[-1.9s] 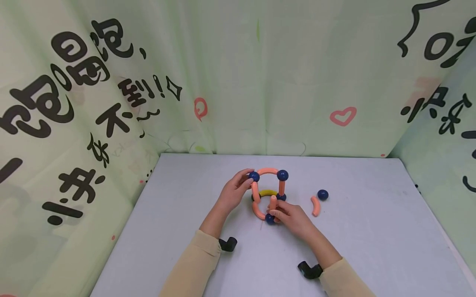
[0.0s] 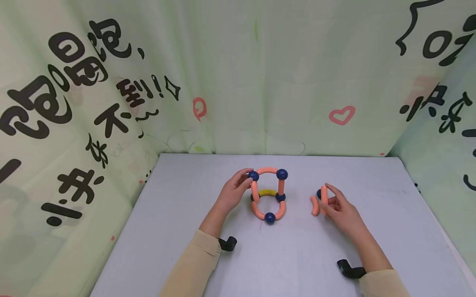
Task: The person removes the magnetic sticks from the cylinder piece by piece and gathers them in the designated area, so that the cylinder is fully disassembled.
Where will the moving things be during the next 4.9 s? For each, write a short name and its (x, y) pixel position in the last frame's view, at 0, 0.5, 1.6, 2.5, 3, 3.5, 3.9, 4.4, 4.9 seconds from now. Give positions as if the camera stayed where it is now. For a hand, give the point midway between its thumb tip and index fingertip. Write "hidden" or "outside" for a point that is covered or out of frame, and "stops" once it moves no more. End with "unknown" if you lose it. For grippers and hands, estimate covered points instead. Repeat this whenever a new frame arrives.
straight pink magnetic stick: (324, 197) (333, 204) (331, 206) (331, 201) stops
left hand: (260, 174) (260, 173) (260, 173) (260, 173) (260, 173) (260, 173) (257, 173) (257, 183) (263, 185)
right hand: (327, 192) (335, 197) (333, 200) (313, 179) (284, 168) (279, 171) stops

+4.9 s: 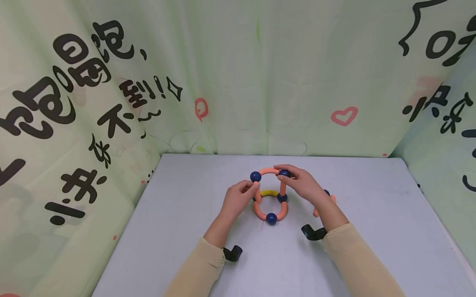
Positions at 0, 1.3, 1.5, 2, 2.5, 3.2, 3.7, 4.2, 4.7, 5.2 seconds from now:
curved pink magnetic stick: (257, 192) (248, 194) (242, 194) (233, 189) (228, 188) (225, 188) (225, 188) (219, 190) stops
left hand: (265, 185) (258, 185) (255, 186) (244, 187) (238, 185) (236, 186) (236, 184) (255, 176) (266, 173) (267, 174)

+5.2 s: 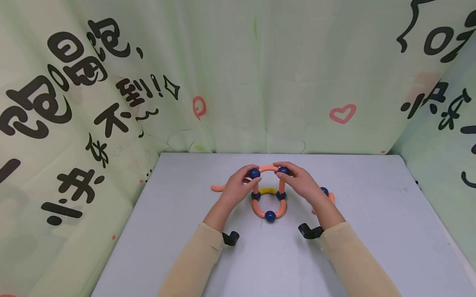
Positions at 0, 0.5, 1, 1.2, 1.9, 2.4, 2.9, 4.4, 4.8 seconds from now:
right hand: (280, 168) (272, 166) (265, 169) (265, 169) (268, 166) (269, 165) (271, 163) (281, 170) (282, 170)

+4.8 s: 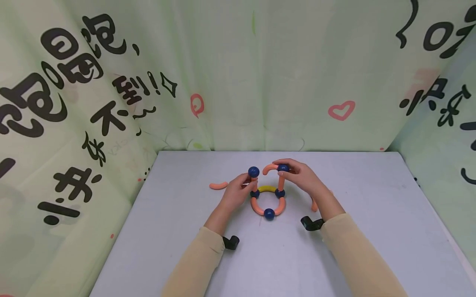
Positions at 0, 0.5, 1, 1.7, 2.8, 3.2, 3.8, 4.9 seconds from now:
left hand: (263, 179) (263, 180) (263, 180) (263, 180) (262, 178) (263, 179) (263, 186) (263, 189)
right hand: (280, 168) (280, 167) (281, 166) (274, 155) (257, 170) stops

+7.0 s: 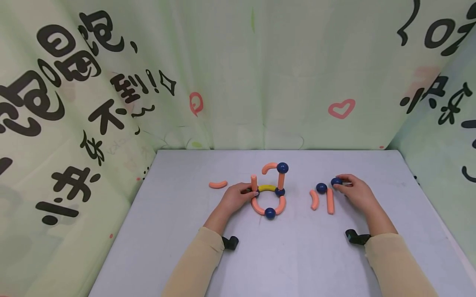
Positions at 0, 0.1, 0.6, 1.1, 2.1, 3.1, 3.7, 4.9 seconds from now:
right hand: (339, 179) (339, 180) (339, 180) (342, 174) (286, 172) (259, 180) stops

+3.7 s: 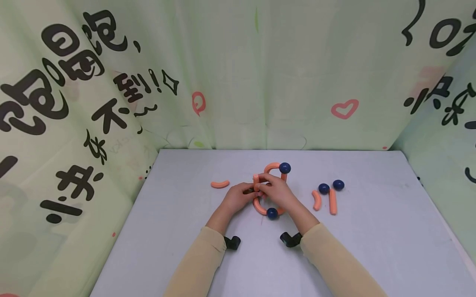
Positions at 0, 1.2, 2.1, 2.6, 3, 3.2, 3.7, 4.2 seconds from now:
straight pink magnetic stick: (257, 183) (257, 181) (294, 185) (334, 186) (346, 192) (348, 196) (346, 203) (345, 203)
right hand: (261, 180) (262, 178) (298, 178) (338, 176) (349, 181) (350, 185) (348, 193) (347, 193)

